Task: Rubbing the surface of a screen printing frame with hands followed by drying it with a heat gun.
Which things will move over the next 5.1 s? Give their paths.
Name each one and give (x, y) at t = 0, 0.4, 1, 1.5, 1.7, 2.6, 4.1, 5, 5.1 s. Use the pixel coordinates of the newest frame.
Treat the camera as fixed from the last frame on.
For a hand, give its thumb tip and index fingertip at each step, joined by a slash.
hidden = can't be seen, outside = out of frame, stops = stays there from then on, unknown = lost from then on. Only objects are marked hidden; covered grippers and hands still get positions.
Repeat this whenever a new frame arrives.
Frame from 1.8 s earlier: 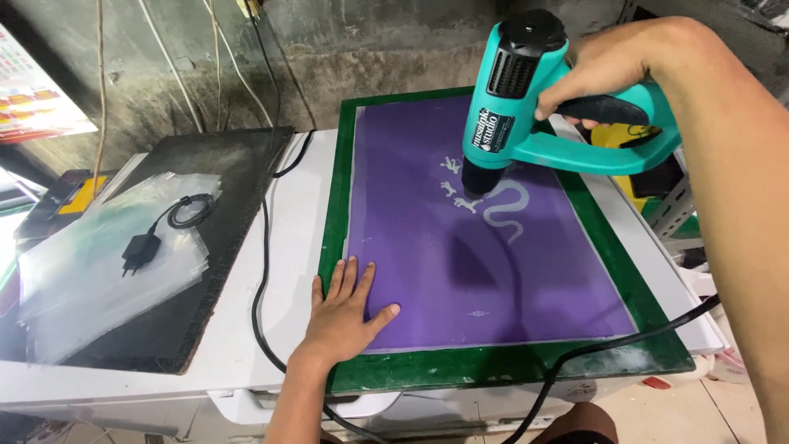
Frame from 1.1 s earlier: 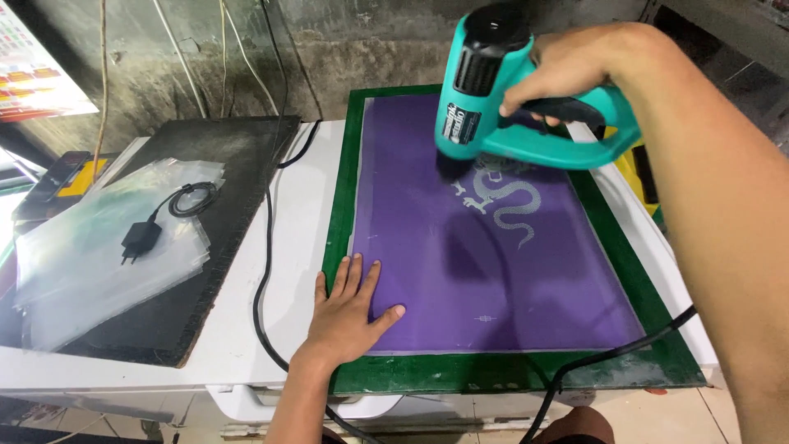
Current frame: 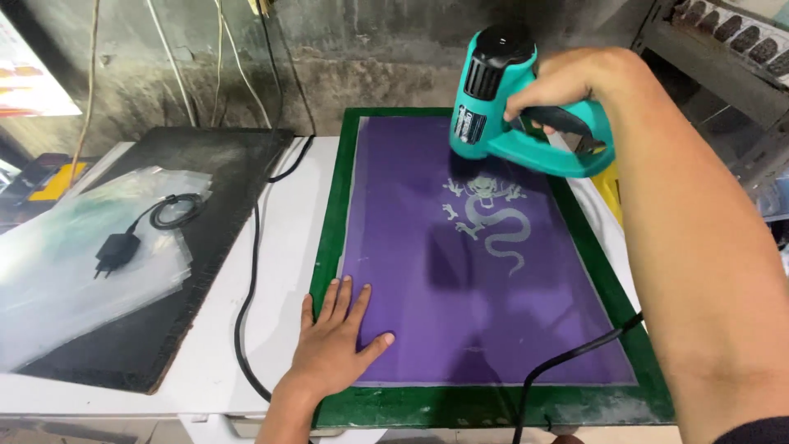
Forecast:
teal heat gun: (512, 109) (500, 110) (516, 104) (547, 114) (558, 109) (580, 129) (640, 171) (698, 179) (690, 186)
right hand: (500, 117)/(532, 121) (493, 115)/(522, 127) (509, 106)/(538, 114) (537, 114)/(560, 117) (546, 113)/(580, 126) (570, 138)/(608, 142) (636, 169)/(694, 172) (728, 173)/(750, 187) unknown

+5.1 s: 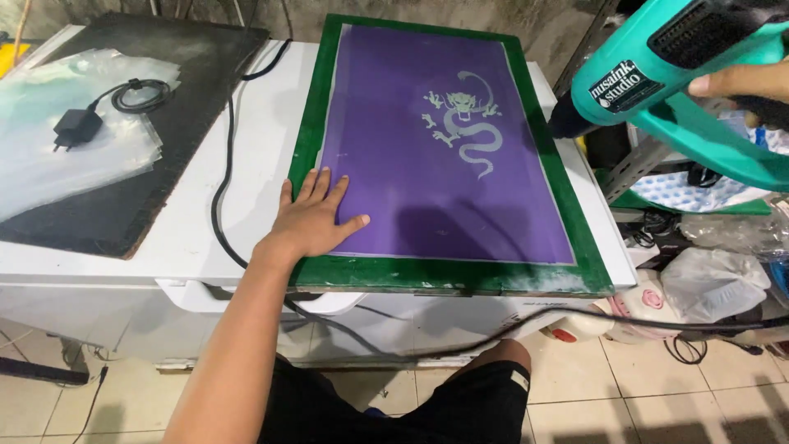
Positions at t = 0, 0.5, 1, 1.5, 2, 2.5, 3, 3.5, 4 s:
teal heat gun: (649, 96) (618, 112) (578, 131) (462, 121) (440, 39) (536, 55) (489, 94) (492, 82) (460, 113)
left hand: (368, 213)/(345, 181) (379, 229)/(354, 196) (383, 230)/(356, 194) (355, 243)/(324, 205) (351, 243)/(321, 207) (373, 236)/(339, 199) (352, 223)/(334, 197) (360, 231)/(339, 201) (350, 231)/(336, 202)

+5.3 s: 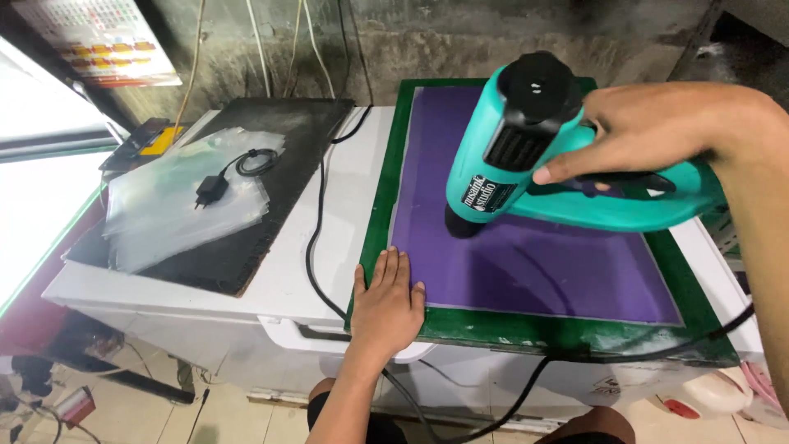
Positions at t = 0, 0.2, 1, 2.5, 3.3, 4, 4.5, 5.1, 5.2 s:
teal heat gun: (542, 160) (542, 189) (578, 174) (596, 168) (613, 193) (612, 204) (643, 180) (667, 190) (671, 175)
left hand: (419, 283)/(403, 255) (424, 284)/(411, 255) (432, 288)/(429, 258) (439, 301)/(445, 299) (443, 298)/(433, 268) (445, 298)/(434, 269) (446, 299)/(433, 266) (442, 281)/(429, 251) (444, 282)/(431, 251)
right hand: (533, 187)/(614, 189) (546, 202)/(615, 204) (577, 200)/(592, 173) (611, 192)/(613, 153) (621, 205)/(643, 198) (619, 215)/(658, 214) (631, 204)/(684, 209) (668, 205)/(719, 219) (667, 204)/(760, 209)

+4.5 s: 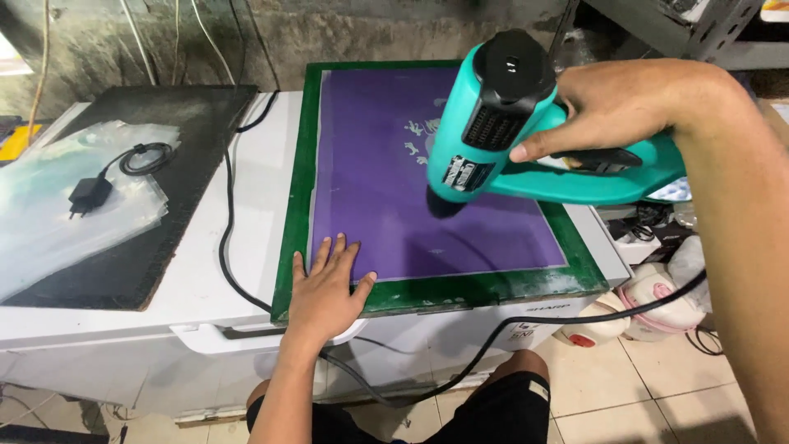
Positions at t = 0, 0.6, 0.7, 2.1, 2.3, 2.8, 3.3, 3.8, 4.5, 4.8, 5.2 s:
teal heat gun: (520, 138) (539, 145) (541, 132) (569, 140) (566, 160) (571, 152) (577, 141) (600, 146) (551, 158) (541, 137) (547, 157)
left hand: (372, 273)/(357, 244) (366, 256)/(352, 230) (369, 257)/(353, 229) (368, 258)/(351, 231) (367, 257)/(351, 231) (369, 258)/(352, 231) (369, 258)/(352, 230) (370, 256)/(353, 229) (369, 250)/(352, 227) stops
right hand: (513, 159)/(553, 160) (541, 158)/(578, 166) (540, 157)/(603, 154) (577, 167)/(618, 169) (580, 175)/(580, 168) (581, 171)/(593, 168) (588, 169)/(611, 163) (602, 166)/(619, 139) (565, 176)/(565, 151) (546, 167)/(574, 140) (563, 181)/(559, 155)

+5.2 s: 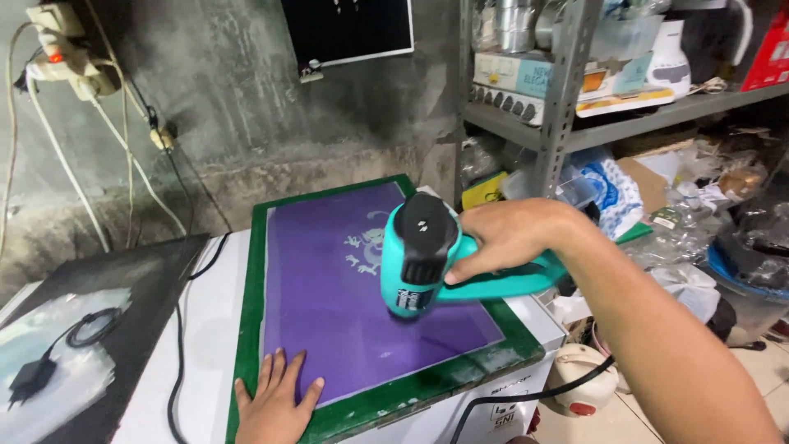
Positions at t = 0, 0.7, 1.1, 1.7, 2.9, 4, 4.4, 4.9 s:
teal heat gun: (438, 261) (455, 268) (474, 264) (504, 276) (518, 273) (64, 399) (115, 384) (136, 382)
left hand: (322, 372)/(303, 351) (320, 379)/(304, 353) (320, 378)/(302, 354) (320, 384)/(299, 356) (308, 374)/(292, 353) outside/(7, 419) (40, 410)/(61, 393) (50, 415)/(77, 401)
right hand: (449, 281)/(451, 256) (468, 282)/(454, 255) (486, 275)/(516, 269) (518, 285)/(521, 267) (540, 299)/(519, 267) outside/(77, 418) (83, 386)/(93, 402) (105, 377)/(114, 406)

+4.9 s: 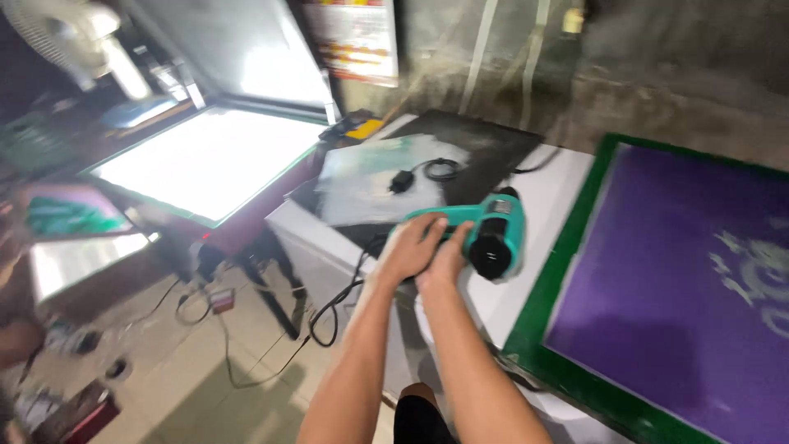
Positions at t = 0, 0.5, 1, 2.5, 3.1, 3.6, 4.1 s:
teal heat gun: (483, 232) (478, 244) (473, 247) (492, 257) stops
left hand: (441, 218)/(448, 218) (435, 226)/(442, 237) (537, 238)/(538, 231) (672, 401)/(661, 354) (683, 415)/(667, 360) (680, 416)/(664, 363) (673, 417)/(660, 365)
right hand: (469, 214)/(449, 234) (450, 237)/(437, 246) (504, 248)/(502, 251) outside outside outside/(772, 415) outside

